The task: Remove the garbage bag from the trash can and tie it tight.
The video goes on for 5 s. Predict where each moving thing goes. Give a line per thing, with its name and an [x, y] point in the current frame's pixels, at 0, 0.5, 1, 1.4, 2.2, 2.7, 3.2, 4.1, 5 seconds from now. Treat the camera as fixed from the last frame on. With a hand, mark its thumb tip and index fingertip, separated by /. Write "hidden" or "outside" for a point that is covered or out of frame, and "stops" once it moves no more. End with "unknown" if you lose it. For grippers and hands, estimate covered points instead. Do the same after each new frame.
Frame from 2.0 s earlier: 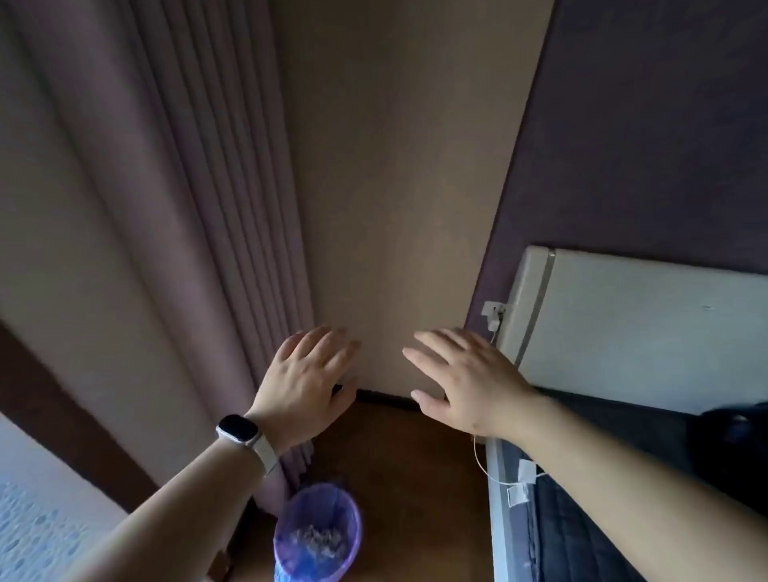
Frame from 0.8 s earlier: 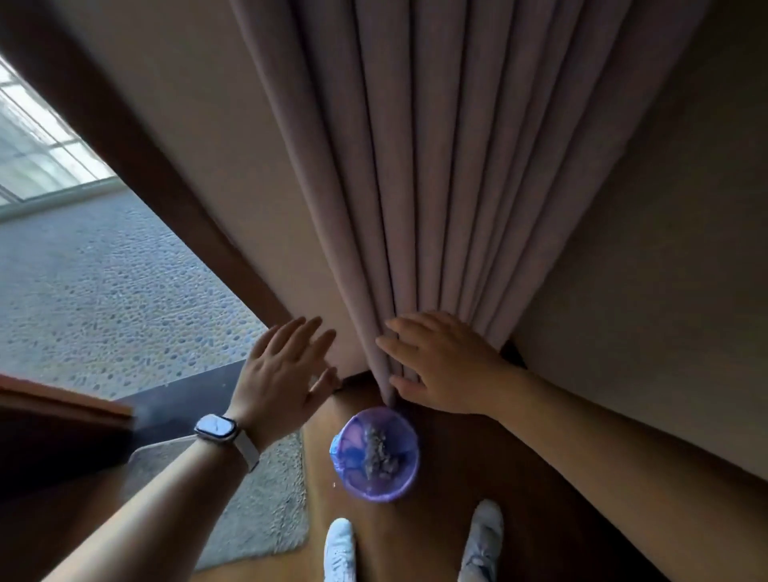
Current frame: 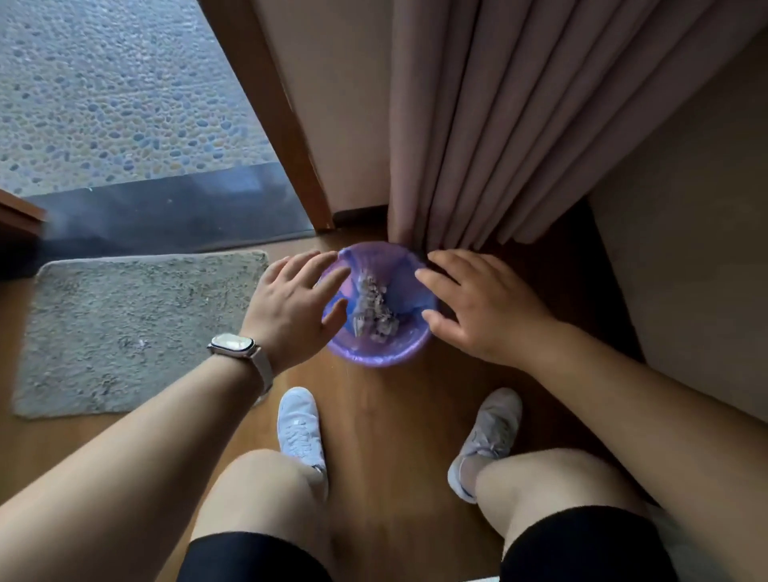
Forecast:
blue plastic garbage bag: [378, 305] [378, 305] [378, 305] [377, 305] [367, 308] [376, 307] [374, 307] [378, 325] [360, 315]
left hand: [341, 302]/[341, 272] [322, 355]/[315, 331] [312, 297]/[302, 285] [318, 295]/[316, 293] [339, 284]/[334, 289] [344, 292]/[336, 288] [313, 298]/[301, 309] [328, 279]/[332, 284] [313, 250]/[312, 252]
right hand: [430, 313]/[428, 275] [446, 375]/[447, 340] [439, 301]/[448, 274] [424, 291]/[431, 278] [409, 284]/[424, 287] [420, 293]/[425, 287] [436, 301]/[445, 296] [419, 277]/[417, 282] [410, 258]/[409, 266]

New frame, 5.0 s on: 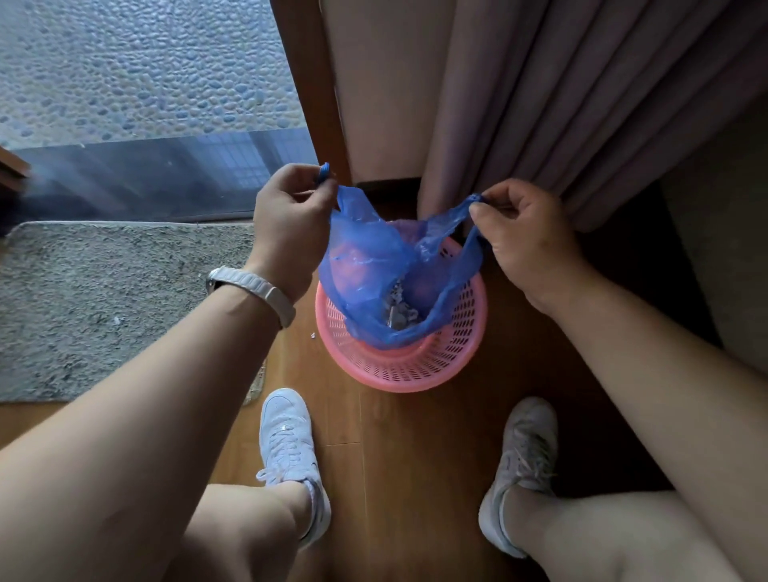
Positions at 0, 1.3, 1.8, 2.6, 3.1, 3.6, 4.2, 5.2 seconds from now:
blue plastic garbage bag: [396, 276] [413, 303] [408, 321] [411, 317] [418, 313] [405, 317] [404, 312] [416, 280]
left hand: [335, 178]/[335, 179] [376, 196]/[395, 181] [424, 230]/[418, 193] [403, 218]/[402, 230] [429, 247]/[412, 235] [414, 237]/[399, 231] [408, 237]/[395, 226] [381, 232]/[374, 222]
right hand: [473, 199]/[475, 206] [458, 208]/[444, 183] [424, 248]/[421, 229] [437, 229]/[432, 231] [457, 234]/[450, 227] [418, 263]/[404, 264] [405, 262]/[404, 237] [482, 215]/[474, 205]

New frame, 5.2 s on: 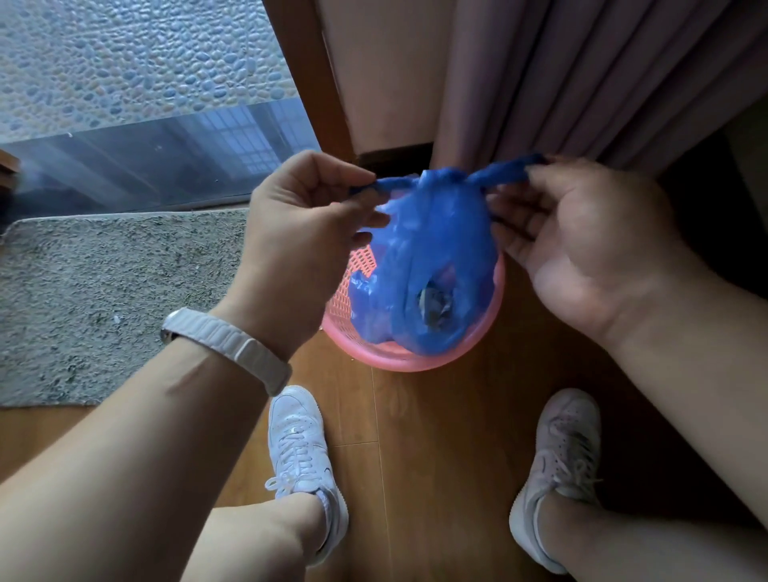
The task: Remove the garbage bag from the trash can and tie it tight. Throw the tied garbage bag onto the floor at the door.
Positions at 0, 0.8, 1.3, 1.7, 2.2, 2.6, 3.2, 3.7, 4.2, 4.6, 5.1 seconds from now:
blue plastic garbage bag: [430, 264] [423, 266] [415, 296] [406, 271] [389, 239] [379, 136] hidden hidden hidden hidden hidden
left hand: [380, 202]/[369, 187] [303, 189]/[295, 173] [424, 219]/[420, 199] [413, 179]/[420, 153] [402, 99]/[407, 72] outside unknown
right hand: [517, 170]/[507, 156] [605, 169]/[588, 144] [427, 183]/[422, 178] [394, 249]/[400, 189] [388, 190]/[395, 181] [387, 129]/[390, 102] unknown

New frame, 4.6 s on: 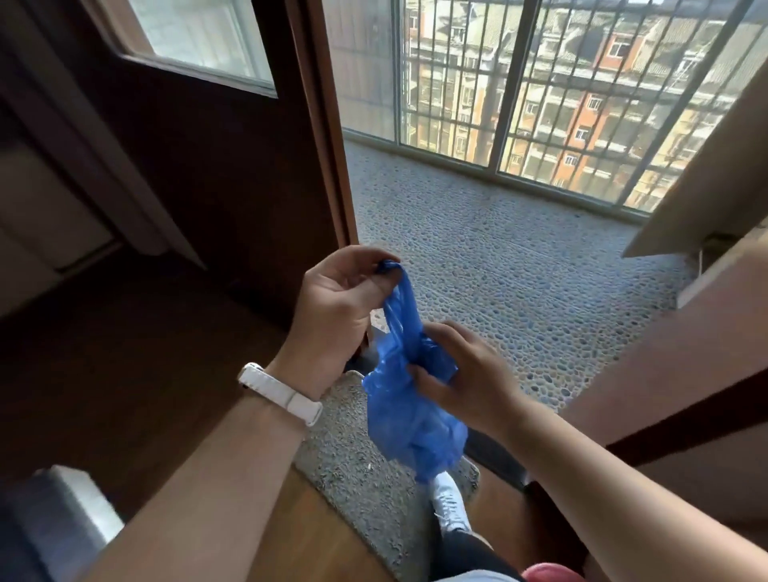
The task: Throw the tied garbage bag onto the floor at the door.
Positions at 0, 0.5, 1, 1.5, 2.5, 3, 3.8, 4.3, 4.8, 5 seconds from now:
blue plastic garbage bag: [412, 406] [353, 244] [245, 239] [59, 212] outside outside outside outside outside outside
left hand: [397, 275]/[395, 263] [298, 157]/[299, 144] [163, 171]/[164, 157] outside outside outside outside outside outside outside
right hand: [410, 365]/[418, 329] [338, 234]/[329, 208] [231, 232]/[217, 212] [61, 207]/[53, 192] outside outside outside outside outside outside

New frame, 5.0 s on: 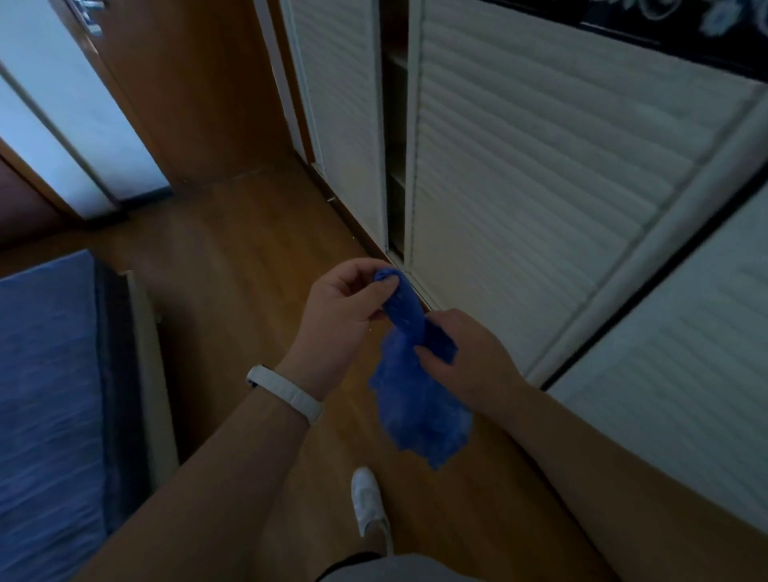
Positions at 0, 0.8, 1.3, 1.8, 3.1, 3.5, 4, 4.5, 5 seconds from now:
blue plastic garbage bag: [418, 394] [325, 197] [301, 130] [224, 108] [86, 69] [58, 75] [25, 64] [57, 91] [88, 119]
left hand: [389, 278]/[399, 271] [297, 108]/[304, 109] [267, 54]/[273, 57] [177, 45]/[184, 44] [27, 17]/[33, 15] [1, 29]/[6, 27] outside [15, 50]/[15, 45] [55, 84]/[56, 81]
right hand: [416, 348]/[418, 324] [318, 163]/[317, 154] [290, 100]/[286, 93] [211, 84]/[208, 77] [69, 47]/[64, 44] [41, 54]/[39, 52] [9, 44]/[9, 42] [46, 72]/[46, 71] [78, 101]/[81, 102]

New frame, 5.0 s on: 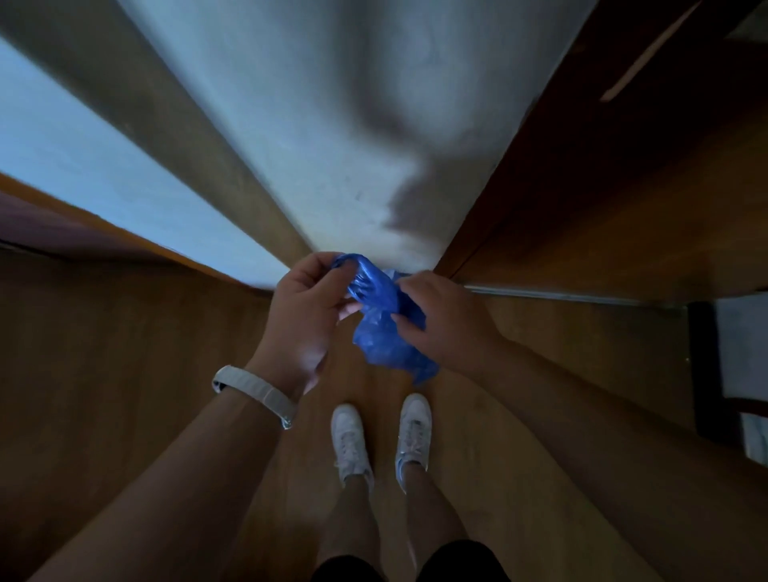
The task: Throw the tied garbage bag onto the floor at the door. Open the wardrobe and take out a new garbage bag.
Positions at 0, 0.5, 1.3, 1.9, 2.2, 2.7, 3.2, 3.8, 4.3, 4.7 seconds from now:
blue plastic garbage bag: [386, 326] [372, 313] [376, 314] [368, 350] [368, 350] [368, 350] hidden hidden hidden hidden
left hand: [354, 264]/[365, 269] [349, 288]/[356, 288] [354, 296]/[356, 291] [384, 290]/[390, 255] [450, 328]/[463, 265] unknown
right hand: [397, 315]/[402, 300] [377, 309]/[378, 299] [382, 316]/[382, 301] [424, 286]/[435, 262] [521, 344]/[542, 298] unknown

